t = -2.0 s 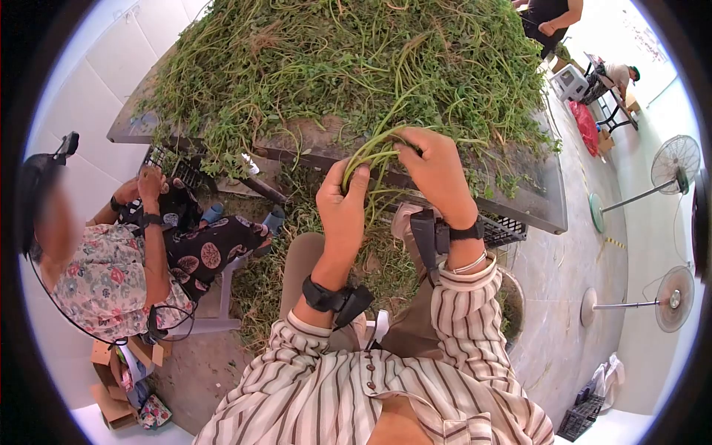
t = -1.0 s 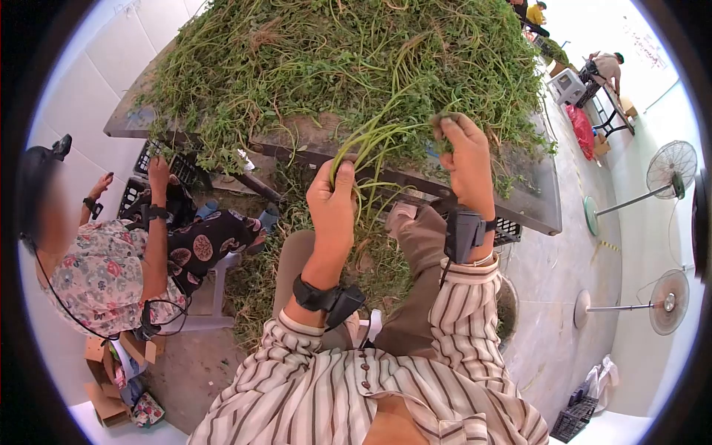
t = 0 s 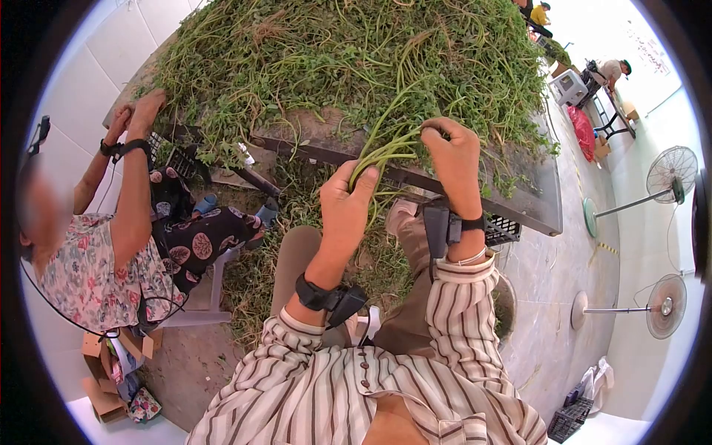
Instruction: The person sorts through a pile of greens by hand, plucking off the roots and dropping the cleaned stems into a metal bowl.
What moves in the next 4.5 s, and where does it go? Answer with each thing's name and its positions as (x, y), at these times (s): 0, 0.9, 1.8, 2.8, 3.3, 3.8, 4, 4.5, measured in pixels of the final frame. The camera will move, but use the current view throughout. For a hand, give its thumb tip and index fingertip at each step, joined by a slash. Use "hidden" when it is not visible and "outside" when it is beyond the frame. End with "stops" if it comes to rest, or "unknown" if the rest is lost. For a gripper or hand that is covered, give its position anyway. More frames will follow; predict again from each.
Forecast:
bunch of long green leafy stems: (386, 148) (369, 134) (362, 121) (369, 136) (377, 137) (368, 135) (366, 141) (365, 143)
left hand: (374, 169)/(378, 166) (349, 158)/(357, 158) (331, 156)/(342, 152) (343, 165)/(353, 166) (355, 167)/(367, 167) (343, 164)/(354, 164) (349, 165)/(361, 168) (348, 165)/(361, 167)
right hand: (431, 132)/(429, 128) (416, 136)/(407, 127) (436, 117)/(427, 115) (434, 122)/(428, 119) (480, 126)/(476, 121) (442, 117)/(432, 114) (413, 127)/(408, 110) (409, 128)/(406, 125)

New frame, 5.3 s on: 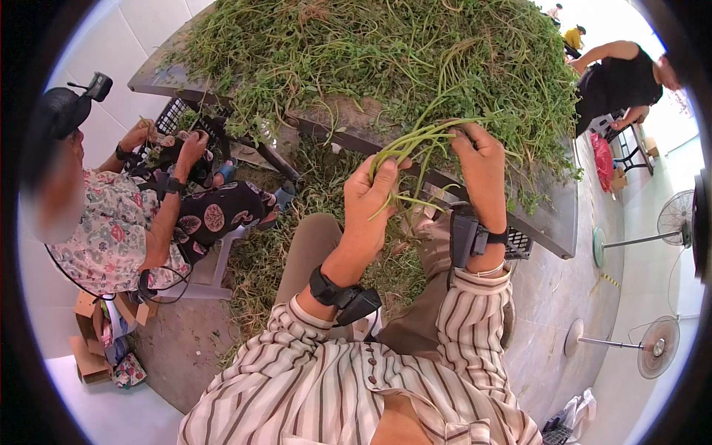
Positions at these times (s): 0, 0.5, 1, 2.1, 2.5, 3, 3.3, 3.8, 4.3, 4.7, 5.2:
left hand: (393, 159)/(404, 164) (392, 160)/(397, 165) (389, 162)/(397, 166) (393, 161)/(402, 164) (393, 160)/(402, 163) (393, 161)/(403, 165) (393, 161)/(402, 165) (394, 163)/(403, 166) (388, 160)/(399, 162) (374, 155)/(383, 158) (388, 158)/(385, 154)
right hand: (455, 133)/(451, 129) (456, 134)/(452, 128) (457, 136)/(453, 130) (465, 135)/(462, 126) (465, 135)/(463, 127) (465, 135)/(462, 128) (464, 135)/(463, 128) (465, 135)/(464, 128) (468, 137)/(464, 136) (508, 133)/(496, 126) (448, 151)/(450, 140)

